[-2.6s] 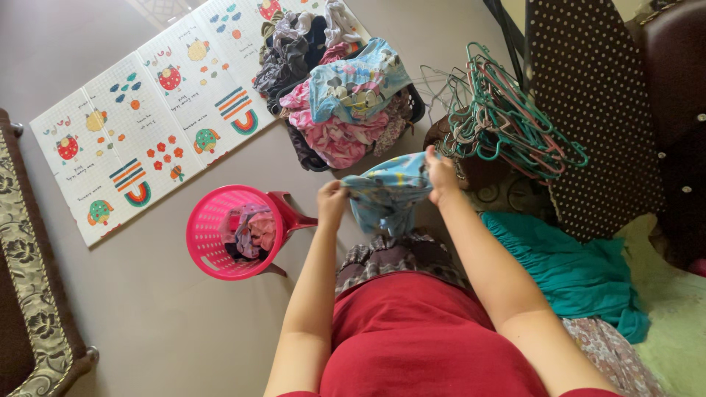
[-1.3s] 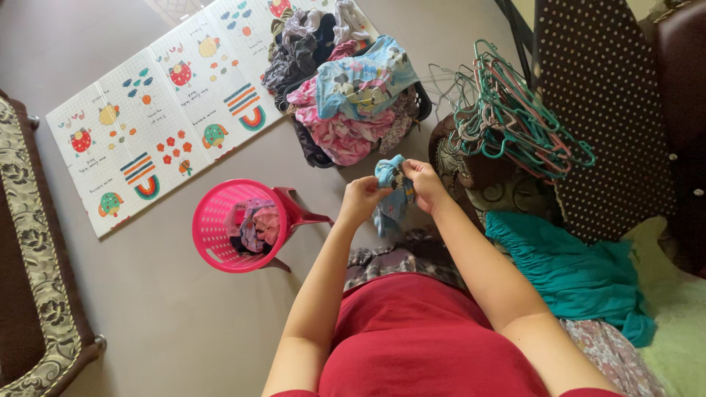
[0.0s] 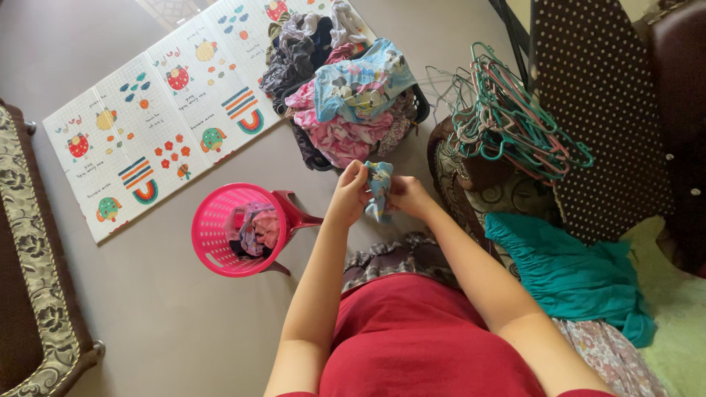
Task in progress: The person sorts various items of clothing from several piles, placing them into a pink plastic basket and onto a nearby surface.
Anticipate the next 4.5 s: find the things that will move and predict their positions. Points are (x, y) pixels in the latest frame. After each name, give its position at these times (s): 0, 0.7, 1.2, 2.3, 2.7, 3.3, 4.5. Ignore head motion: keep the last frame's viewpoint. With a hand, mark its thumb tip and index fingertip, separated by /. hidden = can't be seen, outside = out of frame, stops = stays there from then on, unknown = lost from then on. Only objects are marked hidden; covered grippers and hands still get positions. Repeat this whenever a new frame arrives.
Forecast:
small light blue printed garment: (378, 189) (394, 194) (384, 191) (366, 188) (366, 186) (283, 127) (311, 50)
left hand: (362, 166)/(362, 173) (387, 194)/(385, 175) (356, 177)/(362, 174) (330, 170)/(338, 173) (349, 200)/(348, 195) (317, 97)/(312, 94) (422, 182)/(422, 169)
right hand: (389, 200)/(383, 188) (400, 160)/(394, 162) (394, 171)/(398, 170) (384, 187)/(391, 188) (375, 158)/(373, 137) (413, 88)/(411, 80) (469, 188)/(467, 185)

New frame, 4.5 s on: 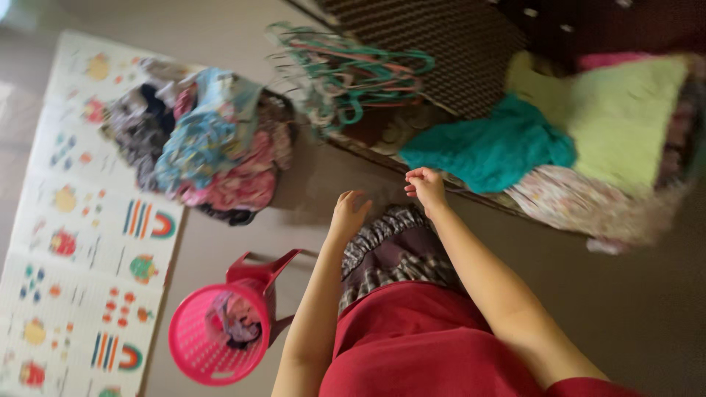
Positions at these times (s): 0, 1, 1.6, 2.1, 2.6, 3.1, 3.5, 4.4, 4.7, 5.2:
teal garment: (491, 149) (491, 149) (491, 154) (496, 152) (482, 151) (487, 164) (360, 226) (299, 271) (259, 206) (270, 149)
lilac wire hanger: hidden (441, 186) (447, 165) (452, 147) (476, 129) (456, 143) (362, 211) (352, 157) (360, 122) (392, 117)
left hand: (369, 204)/(361, 192) (452, 207)/(445, 212) (442, 186)/(435, 168) (472, 213)/(480, 201) (437, 193)/(427, 178) (416, 216)/(405, 196) (312, 266)/(290, 258) (243, 256)/(205, 268) (289, 151)/(244, 143) (333, 113)/(334, 108)
right hand: (410, 178)/(407, 177) (471, 166)/(468, 160) (504, 188)/(490, 185) (460, 178)/(459, 181) (464, 157)/(467, 158) (441, 152)/(443, 156) (378, 204)/(377, 205) (369, 159)/(366, 159) (371, 146)/(368, 146) (402, 119)/(402, 117)

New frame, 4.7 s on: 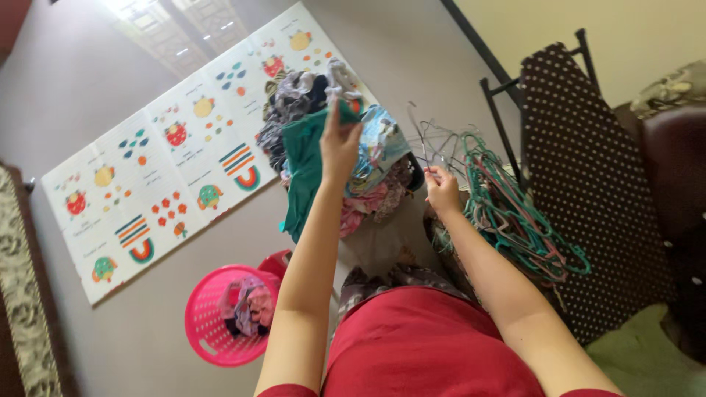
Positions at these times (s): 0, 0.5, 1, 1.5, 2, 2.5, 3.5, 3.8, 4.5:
teal garment: (307, 160) (344, 125) stops
lilac wire hanger: (430, 149) (459, 161) (488, 178) (486, 170) hidden hidden hidden hidden hidden
pale green garment: (645, 358) (645, 358) (645, 358) (645, 358) (645, 358) (645, 358) (655, 302) (685, 305) (618, 268)
turquoise wire hanger: outside outside outside outside outside outside outside outside (609, 274)
left hand: (359, 128)/(331, 99) (413, 125)/(418, 122) (445, 193)/(447, 188) (445, 193)/(446, 182) (473, 195)/(475, 186) (529, 274)/(534, 266) (635, 346)/(636, 337) (622, 335)/(622, 326) (526, 283)/(526, 283)
right hand: (426, 173)/(424, 172) (465, 167)/(467, 166) (511, 189)/(510, 186) (503, 192)/(507, 181) (508, 205)/(515, 194) (560, 305)/(573, 299) (695, 381)/outside (698, 349)/(692, 347) (558, 288)/(552, 295)

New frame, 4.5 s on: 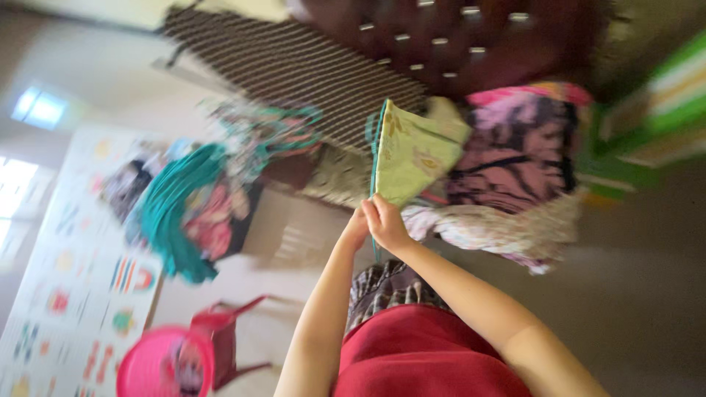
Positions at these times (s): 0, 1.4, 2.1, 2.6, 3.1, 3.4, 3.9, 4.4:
pale green garment: (417, 149) (251, 283) (195, 288) (197, 283) (201, 270) (136, 225) (151, 156) (151, 156)
turquoise wire hanger: (377, 165) (173, 259) (290, 201) (260, 224) (244, 197) (197, 167) (260, 130) (277, 129)
left hand: (380, 210)/(384, 210) (218, 273)/(222, 278) (109, 325)/(119, 318) (134, 302)/(139, 304) (111, 278)/(120, 279) (114, 186)/(110, 178) (225, 156)/(224, 151) (255, 164)/(247, 158)
right hand: (364, 202)/(371, 210) (217, 254)/(227, 254) (296, 221)/(305, 221) (263, 216)/(268, 224) (250, 195)/(254, 203) (222, 182)/(223, 178) (271, 139)/(273, 142) (290, 137)/(293, 124)

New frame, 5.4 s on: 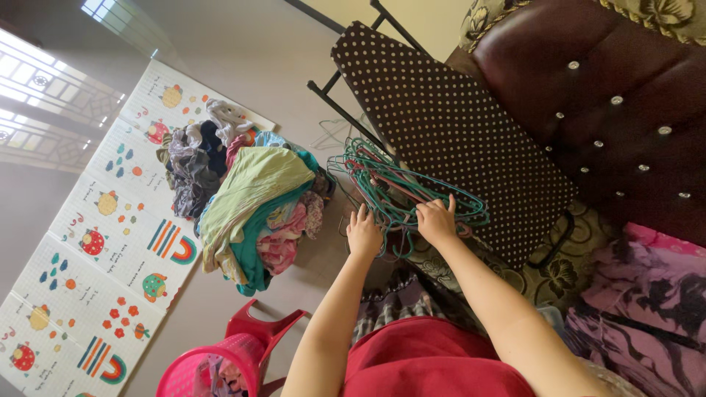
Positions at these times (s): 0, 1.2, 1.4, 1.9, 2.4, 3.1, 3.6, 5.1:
mauve and black patterned garment: (645, 303) (645, 303) (645, 303) (645, 303) (645, 303) (632, 305) (606, 287) (656, 344)
lilac wire hanger: hidden hidden hidden hidden outside (705, 314) (667, 290) (671, 348)
clear plastic box with red handle: (550, 320) (550, 320) (550, 320) (550, 320) (550, 320) (493, 292) (486, 284) outside
left hand: (378, 227)/(370, 210) (448, 291)/(443, 268) (485, 317)/(487, 295) (598, 361)/(605, 343) (640, 377)/(646, 359) (523, 319)/(521, 290) (509, 308)/(520, 270) outside
right hand: (418, 212)/(419, 210) (479, 287)/(481, 280) (519, 318)/(525, 312) (631, 382)/(641, 378) (684, 380)/outside (663, 333)/(676, 324) (637, 313)/(644, 308) (658, 375)/(672, 377)

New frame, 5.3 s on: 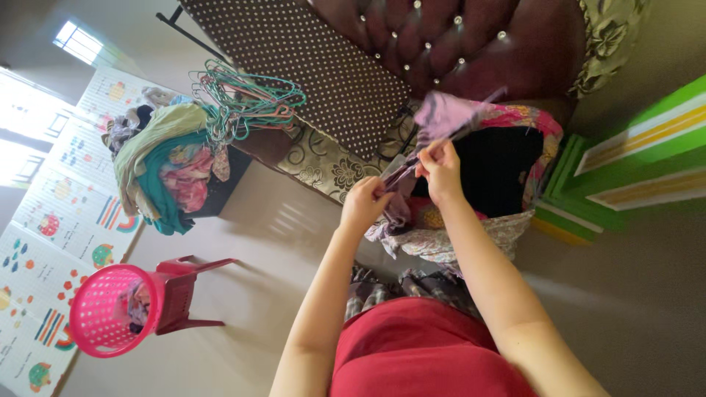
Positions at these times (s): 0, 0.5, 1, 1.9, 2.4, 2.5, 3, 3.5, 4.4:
mauve and black patterned garment: (425, 154) (388, 190) (380, 183) (367, 175) stops
lilac wire hanger: (441, 143) (432, 178) (490, 150) (227, 143) (255, 123) (260, 122) hidden hidden hidden
left hand: (391, 196)/(380, 191) (344, 205)/(337, 206) (351, 192)/(344, 194) (204, 155)/(221, 140) (229, 156)/(224, 156) (239, 159)/(226, 158) (258, 138)/(252, 131) (391, 155)/(389, 148) (431, 187)/(431, 182)
right hand: (421, 154)/(429, 152) (429, 183)/(428, 181) (487, 171)/(486, 168) (271, 157)/(261, 153) (266, 124)/(263, 124) (269, 125)/(268, 125) (298, 118)/(293, 110) (450, 177)/(452, 170) (512, 199)/(513, 199)

